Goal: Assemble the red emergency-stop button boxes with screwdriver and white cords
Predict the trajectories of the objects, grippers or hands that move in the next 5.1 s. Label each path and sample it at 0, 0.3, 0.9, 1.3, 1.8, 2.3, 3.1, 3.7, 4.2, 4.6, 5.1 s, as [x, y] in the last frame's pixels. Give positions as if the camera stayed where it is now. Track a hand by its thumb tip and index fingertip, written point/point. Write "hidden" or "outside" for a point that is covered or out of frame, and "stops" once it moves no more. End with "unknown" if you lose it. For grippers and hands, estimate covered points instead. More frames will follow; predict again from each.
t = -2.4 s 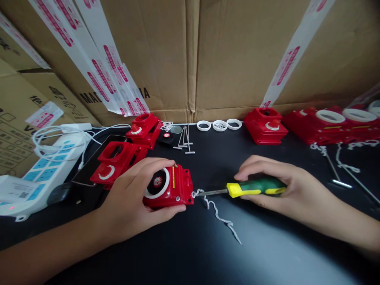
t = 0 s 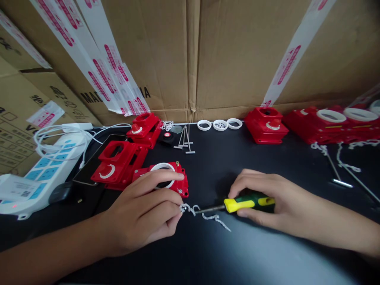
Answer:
red button box with white ring and black centre: [165, 180] [163, 180] [163, 178] [163, 178] [163, 178] [159, 177] [162, 204] [163, 203] [171, 197] [174, 188] [177, 191]
green and yellow screwdriver: [240, 204] [237, 191] [228, 194] [228, 194] [228, 194] [228, 194] [228, 194] [228, 194] [233, 191] [237, 181] [259, 146]
white cord: [205, 216] [204, 217] [182, 208] [182, 212] [204, 218] [203, 218] [179, 123] [165, 126] hidden hidden hidden
left hand: [173, 203]/[177, 213] [175, 202]/[174, 215] [175, 202]/[173, 218] [178, 205]/[178, 222] [172, 206]/[185, 218] [176, 207]/[190, 211] [165, 200]/[178, 193] [163, 212]/[181, 190] [164, 203]/[185, 181] [176, 199]/[178, 174] [184, 209]/[182, 174]
right hand: [238, 214]/[229, 203] [227, 202]/[225, 196] [184, 223]/[183, 214] [189, 220]/[188, 220] [208, 168]/[209, 170] [215, 97]/[213, 103] [173, 122]/[176, 133] [169, 115]/[172, 111] [249, 197]/[244, 182] [242, 184]/[242, 173] [257, 112]/[242, 130]

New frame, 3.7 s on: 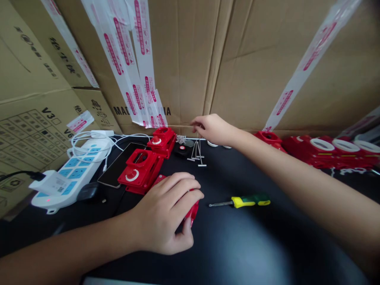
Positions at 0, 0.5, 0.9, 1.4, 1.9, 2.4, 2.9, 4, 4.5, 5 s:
red button box with white ring and black centre: [185, 207] [191, 203] [192, 196] [194, 199] [195, 201] [195, 201] stops
green and yellow screwdriver: [243, 202] [246, 201] [250, 193] [272, 166] hidden [280, 148] [274, 154] [254, 153] stops
left hand: [185, 216]/[203, 197] [184, 208]/[205, 189] [193, 206]/[198, 183] [201, 216]/[201, 184] [201, 216]/[202, 187] [200, 215]/[202, 186] [200, 216]/[202, 186] [196, 212]/[201, 184] [196, 217]/[200, 184] [197, 215]/[201, 183]
right hand: [187, 132]/[188, 128] [257, 210]/[251, 196] [251, 198]/[249, 188] [265, 140]/[251, 151] [249, 89]/[255, 149] [263, 88]/[248, 152] [216, 128]/[249, 162] [224, 142]/[219, 148] [210, 146]/[214, 145] [214, 150]/[221, 146]

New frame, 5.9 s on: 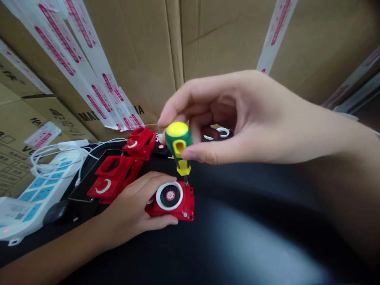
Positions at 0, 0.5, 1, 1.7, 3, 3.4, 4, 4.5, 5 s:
green and yellow screwdriver: [180, 150] [188, 148] [187, 148] [186, 148] [183, 148] [177, 147] [180, 145] [182, 145] [178, 145]
right hand: [184, 154]/[164, 138] [160, 160]/[176, 147] unknown

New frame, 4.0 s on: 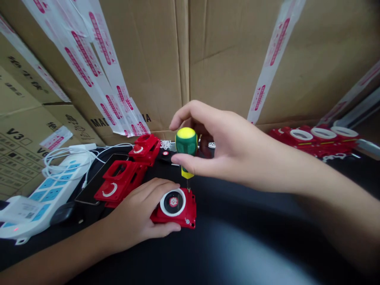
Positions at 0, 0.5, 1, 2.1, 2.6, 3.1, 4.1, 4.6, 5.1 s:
red button box with white ring and black centre: [174, 208] [174, 208] [174, 208] [173, 207] [172, 206] [176, 202] [176, 194] stops
green and yellow screwdriver: [187, 155] [190, 156] [186, 155] [191, 185] [228, 117] [229, 122] [202, 155] [199, 159] [203, 166]
left hand: [179, 225]/[179, 190] [177, 223]/[179, 189] [177, 225]/[178, 190] [175, 218]/[180, 192] [166, 216]/[178, 187] [167, 213]/[179, 185] [171, 203]/[177, 179] stops
right hand: [178, 157]/[174, 137] [171, 173]/[179, 159] [172, 181]/[180, 167] [188, 201]/[196, 192] [221, 124]/[219, 124] [219, 126]/[223, 125] [187, 121]/[203, 147] [183, 131]/[198, 151] [181, 149]/[197, 164]

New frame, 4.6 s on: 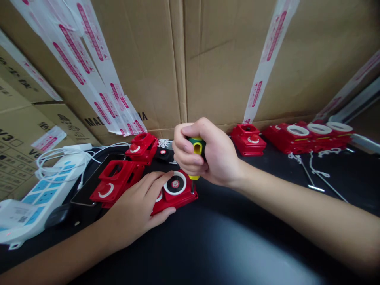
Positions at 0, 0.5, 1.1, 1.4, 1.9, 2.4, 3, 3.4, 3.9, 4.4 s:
green and yellow screwdriver: [195, 157] [199, 164] [195, 161] [193, 164] [191, 160] [189, 162] [188, 157] [191, 157] [196, 157] [201, 164]
right hand: [178, 128]/[194, 148] [176, 147]/[194, 162] [166, 163]/[191, 149] [167, 174]/[192, 152] [174, 163]/[181, 153] [188, 159]/[172, 150] [170, 159]/[185, 143] [191, 154]/[165, 141] [182, 160]/[200, 144] [200, 168]/[188, 164]

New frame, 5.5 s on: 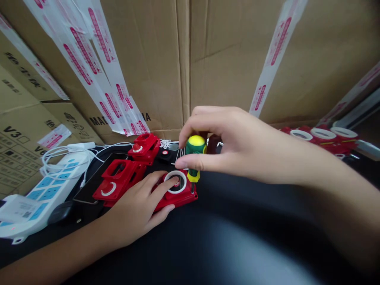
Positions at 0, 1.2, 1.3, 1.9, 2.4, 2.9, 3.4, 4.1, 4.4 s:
green and yellow screwdriver: [195, 159] [189, 163] [188, 163] [189, 161] [195, 161] [194, 162] [194, 159] [200, 164] [190, 159]
right hand: [175, 168]/[185, 154] [190, 163]/[174, 153] [192, 162]/[173, 153] [179, 162]/[177, 155] [199, 170]/[176, 164] [198, 166]/[177, 160] [179, 163]/[184, 152] [198, 172]/[176, 162] [170, 162]/[186, 149]

